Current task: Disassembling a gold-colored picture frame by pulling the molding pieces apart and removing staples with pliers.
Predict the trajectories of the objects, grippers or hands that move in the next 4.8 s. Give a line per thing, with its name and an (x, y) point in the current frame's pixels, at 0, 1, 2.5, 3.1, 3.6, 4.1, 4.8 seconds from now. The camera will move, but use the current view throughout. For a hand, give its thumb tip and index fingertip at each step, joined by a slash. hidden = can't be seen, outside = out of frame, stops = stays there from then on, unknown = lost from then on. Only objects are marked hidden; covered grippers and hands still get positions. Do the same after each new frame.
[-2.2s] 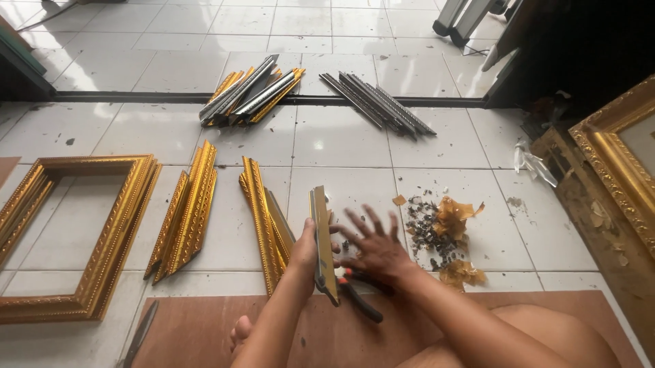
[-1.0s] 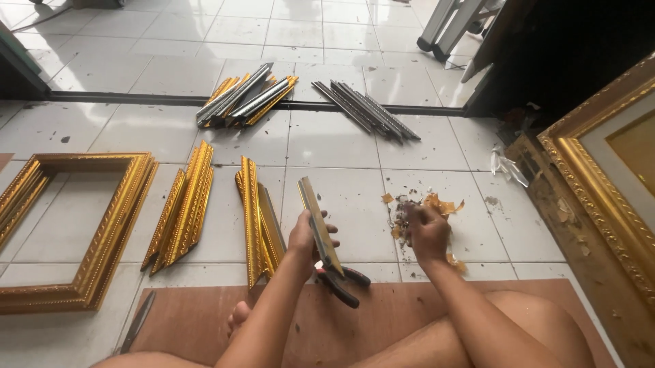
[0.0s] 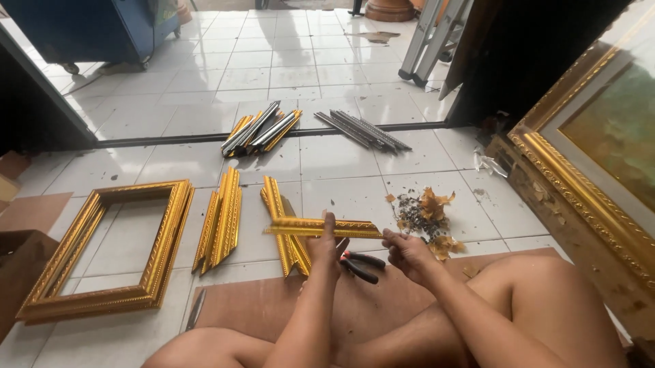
short gold molding piece: (325, 228) (356, 203) (348, 191) stops
long gold molding piece: (277, 213) (277, 213) (265, 203) (261, 211) (259, 220) (261, 208) (234, 203)
pliers with black and orange handles: (357, 263) (357, 263) (344, 218) (344, 222) (340, 232) (351, 224) (351, 221)
left hand: (332, 210)/(317, 224) (338, 212)/(339, 225) (306, 193)/(305, 201) (305, 198)/(303, 206) (302, 211)/(285, 219) (306, 199)/(299, 211) (310, 204)/(295, 204)
right hand: (384, 230)/(382, 237) (375, 212)/(378, 222) (347, 224)/(344, 225) (347, 233)/(344, 226) (339, 245)/(352, 247) (350, 224)/(347, 227) (353, 234)/(350, 233)

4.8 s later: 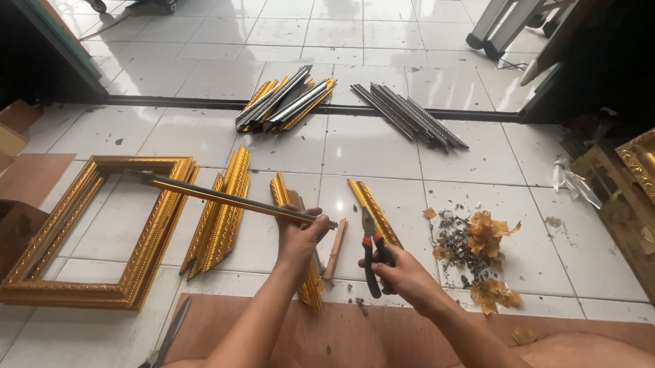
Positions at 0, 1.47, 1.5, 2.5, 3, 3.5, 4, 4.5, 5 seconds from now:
long gold molding piece: (233, 200) (224, 237) (224, 233) (238, 221) (228, 223) (222, 232) (226, 235) (265, 204) (271, 193)
pliers with black and orange handles: (374, 246) (360, 253) (361, 252) (377, 235) (369, 242) (357, 248) (360, 250) (368, 253) (361, 252)
left hand: (325, 216)/(306, 212) (330, 218)/(307, 217) (327, 216)/(307, 217) (327, 211)/(307, 214) (324, 204)/(303, 210) (325, 212)/(299, 217) (314, 212)/(294, 217) (302, 198)/(285, 213) (286, 199)/(292, 194)
right hand: (374, 264)/(371, 262) (361, 275)/(364, 274) (362, 274)/(364, 274) (375, 244)/(381, 250) (359, 264)/(373, 263) (358, 268)/(362, 266) (361, 271)/(366, 267) (370, 267)/(362, 258) (364, 272)/(357, 262)

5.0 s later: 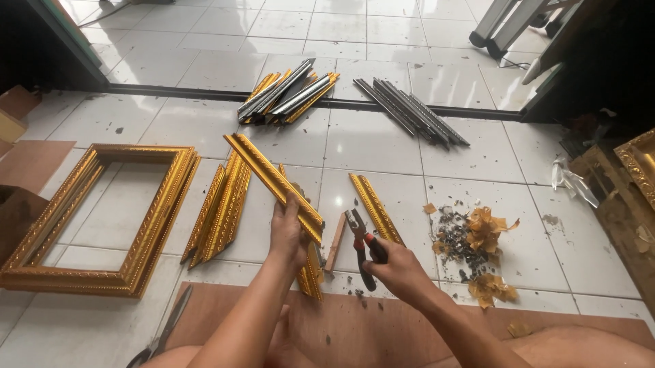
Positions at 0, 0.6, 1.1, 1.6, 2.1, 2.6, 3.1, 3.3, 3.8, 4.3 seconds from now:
long gold molding piece: (275, 185) (268, 183) (268, 190) (272, 191) (277, 192) (275, 192) (274, 191) (275, 189) (279, 191) (293, 194)
pliers with black and orange handles: (365, 245) (362, 243) (367, 242) (361, 254) (381, 258) (371, 245) (371, 245) (371, 244) (373, 250) (379, 275)
left hand: (290, 192)/(296, 188) (301, 196)/(292, 186) (308, 201)/(295, 189) (303, 200)/(301, 198) (308, 201)/(298, 194) (308, 202)/(296, 193) (310, 201)/(294, 192) (313, 200)/(296, 191) (315, 204)/(304, 195) (319, 206)/(313, 195)
right hand: (367, 266)/(359, 256) (369, 265)/(365, 261) (369, 259)/(361, 257) (362, 250)/(352, 249) (378, 273)/(388, 267) (362, 253)/(367, 255) (370, 256)/(375, 258) (366, 257)/(370, 255) (361, 254)/(363, 255) (370, 259)/(378, 263)

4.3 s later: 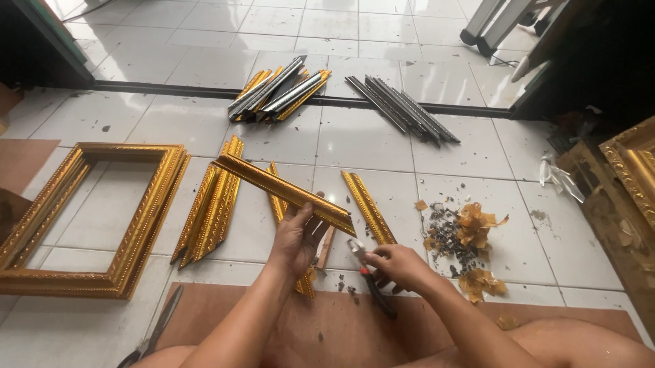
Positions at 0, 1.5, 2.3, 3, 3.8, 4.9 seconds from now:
long gold molding piece: (286, 192) (315, 195) (301, 199) (333, 221) (288, 249) (312, 253)
pliers with black and orange handles: (372, 272) (366, 282) (366, 282) (366, 282) (357, 276) (364, 279)
left hand: (311, 203)/(306, 193) (327, 211)/(329, 197) (309, 212)/(321, 208) (338, 234)/(325, 223) (330, 216)/(329, 224) (355, 229)/(355, 233)
right hand: (363, 256)/(371, 260) (391, 224)/(393, 211) (341, 246)/(336, 255) (439, 196)/(420, 216) (363, 296)/(365, 292) (383, 222)/(379, 229)

